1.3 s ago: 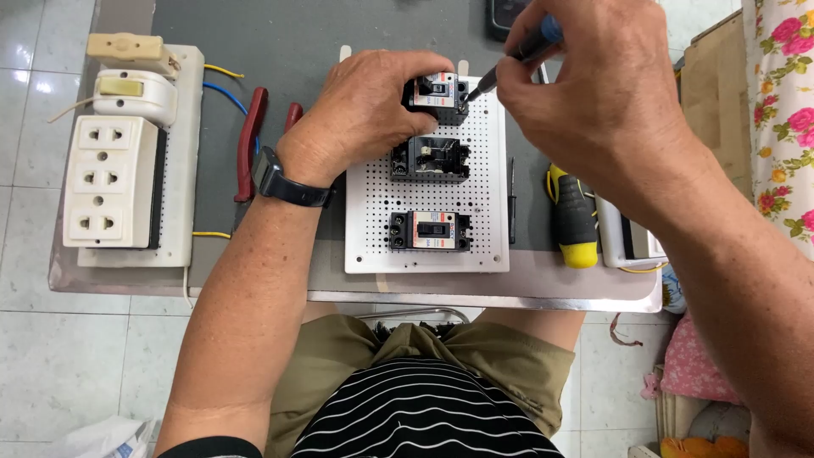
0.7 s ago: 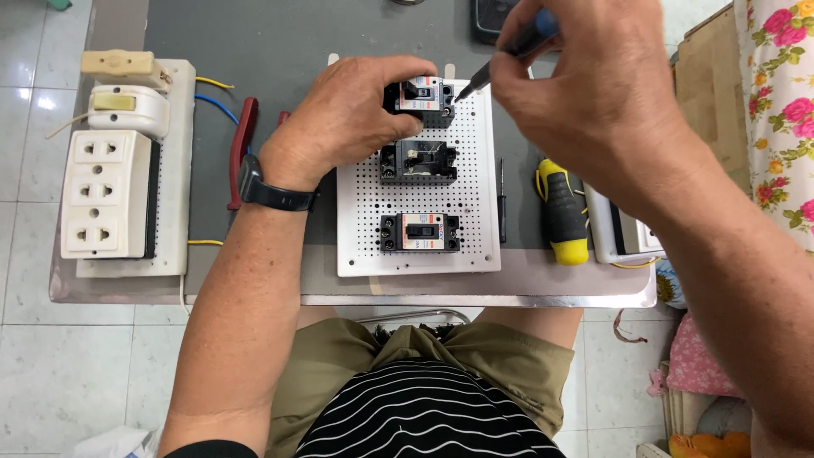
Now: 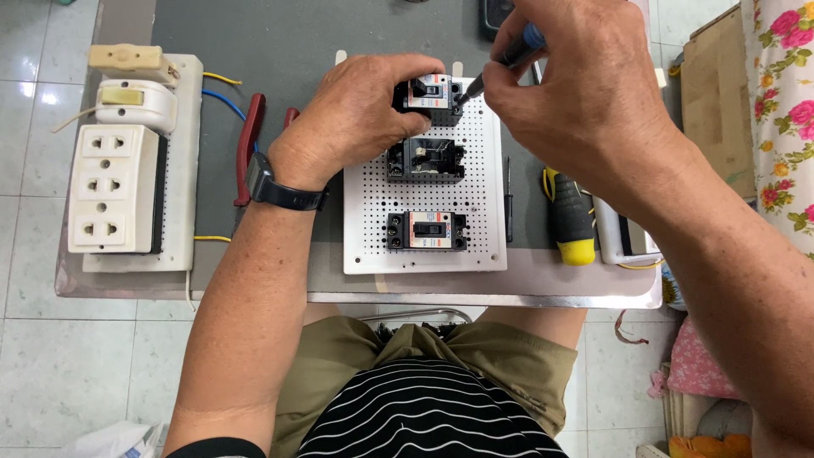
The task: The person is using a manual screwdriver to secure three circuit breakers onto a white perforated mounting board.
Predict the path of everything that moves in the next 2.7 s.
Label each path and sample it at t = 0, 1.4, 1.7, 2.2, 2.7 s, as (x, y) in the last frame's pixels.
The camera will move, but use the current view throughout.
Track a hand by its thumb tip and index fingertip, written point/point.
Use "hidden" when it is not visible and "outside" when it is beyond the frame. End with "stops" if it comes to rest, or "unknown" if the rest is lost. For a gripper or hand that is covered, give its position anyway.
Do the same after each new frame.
dark screwdriver with blue cap: (506, 60) hidden (710, 276) (638, 198) (425, 46)
left hand: (426, 121)/(442, 70) (491, 63)/(501, 83) (495, 31)/(504, 45) (397, 128)/(396, 54) (395, 125)/(401, 84)

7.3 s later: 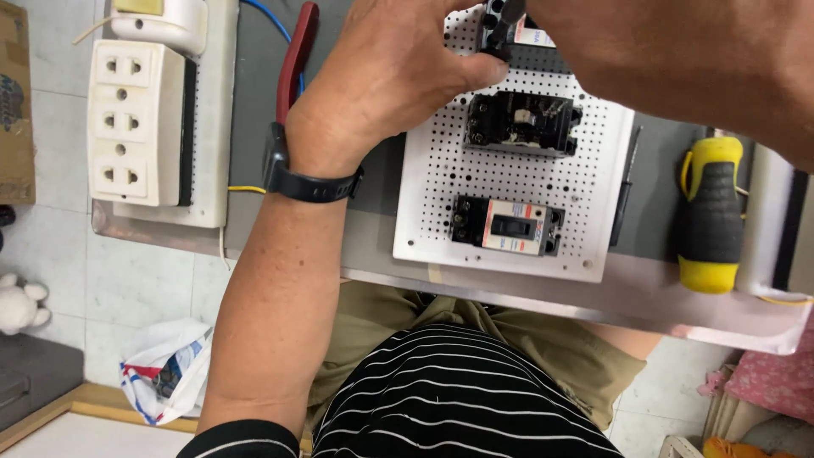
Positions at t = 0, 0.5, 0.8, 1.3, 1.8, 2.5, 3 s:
left hand: (495, 64)/outside (511, 64)/outside (506, 72)/(506, 10) (498, 65)/(501, 25) (505, 73)/(496, 26) (505, 65)/outside (510, 66)/(514, 10)

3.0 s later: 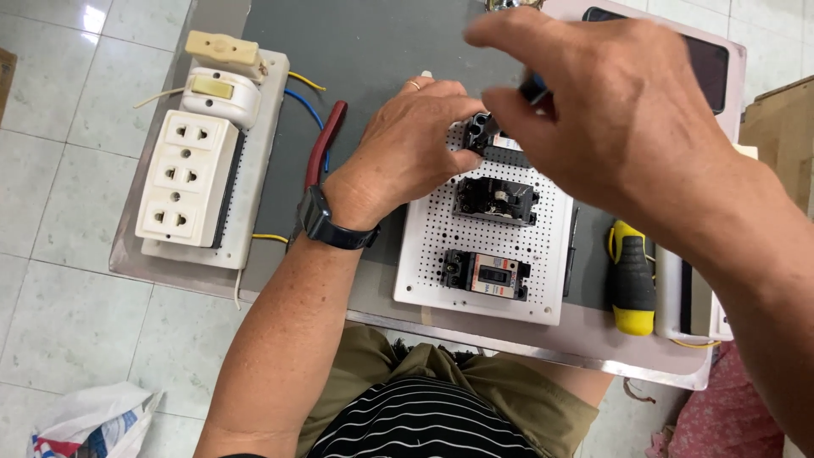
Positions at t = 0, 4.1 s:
right hand: (496, 83)/(475, 29) (525, 80)/(491, 30)

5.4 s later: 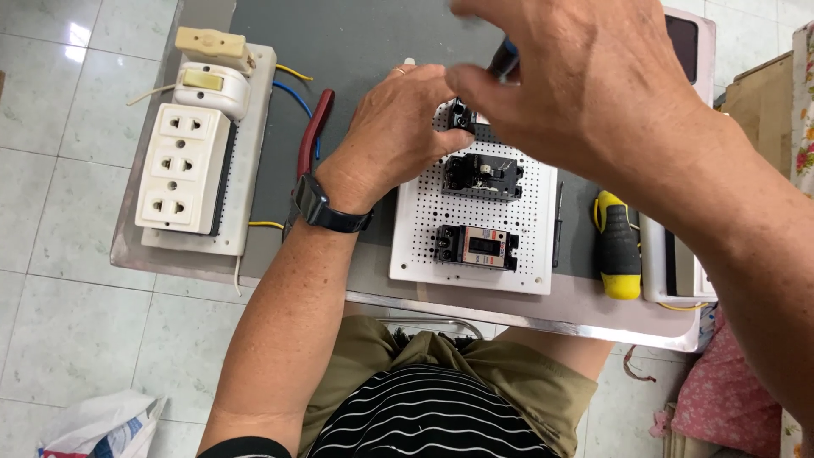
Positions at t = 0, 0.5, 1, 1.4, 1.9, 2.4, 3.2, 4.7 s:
right hand: (468, 54)/(475, 16) (506, 58)/(489, 23) (503, 62)/(480, 28) (484, 63)/(442, 18) (489, 76)/(488, 50) (450, 79)/(431, 77) (474, 43)/(555, 51) (483, 70)/(469, 20)

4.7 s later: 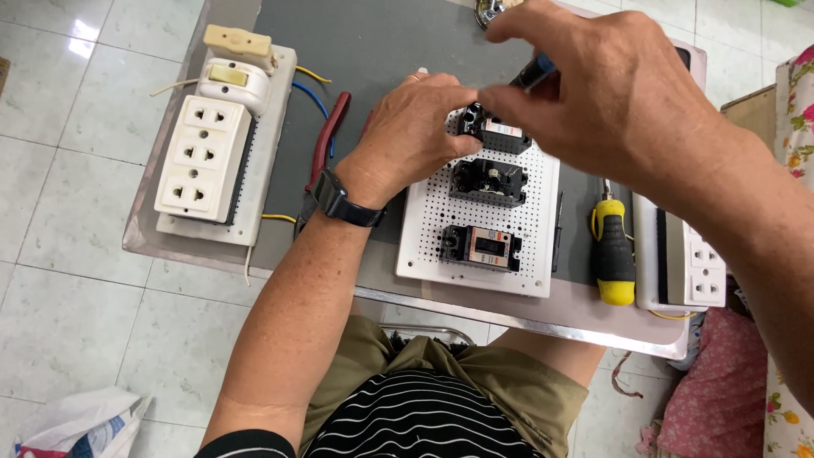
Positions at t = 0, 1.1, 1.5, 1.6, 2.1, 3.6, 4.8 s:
dark screwdriver with blue cap: (521, 81) (517, 81) (516, 80) (522, 74) (526, 74) (625, 44) (629, 45)
left hand: (478, 143)/(480, 102) (477, 143)/(481, 100) (479, 144)/(479, 110) (478, 144)/(480, 105) (476, 141)/(480, 100) (489, 119)/(479, 50) (454, 95)/(469, 46)
right hand: (504, 79)/(493, 33) (516, 73)/(493, 9) (500, 81)/outside (504, 66)/(492, 1) (538, 72)/outside (675, 9)/(716, 41) outside/(701, 39)

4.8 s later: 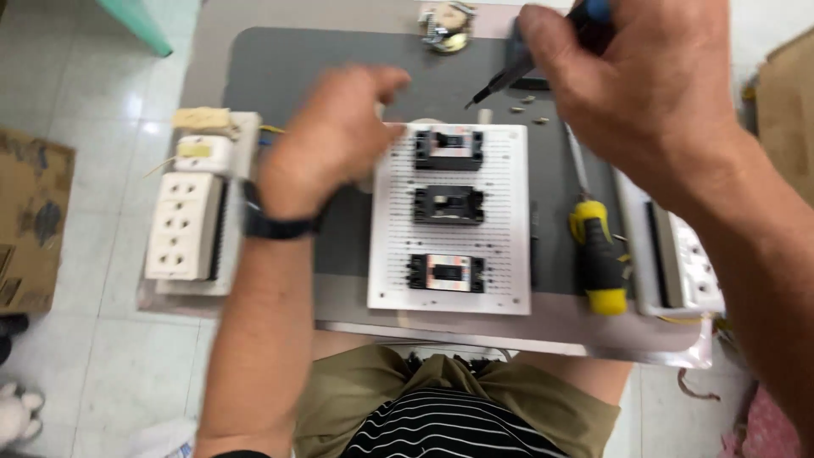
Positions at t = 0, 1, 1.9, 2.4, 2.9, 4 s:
dark screwdriver with blue cap: (534, 57) (428, 100) (429, 99) (431, 99) (423, 92) (417, 103)
left hand: (397, 129)/(405, 79) (435, 166)/(426, 126) (431, 168)/(427, 127) (437, 167)/(427, 128) (429, 167)/(425, 134) (428, 167)/(426, 135)
right hand: (542, 5)/(600, 40) (413, 62)/(426, 76) (418, 74)/(426, 73) (409, 68)/(427, 67) (400, 79)/(398, 56) (412, 71)/(391, 44)

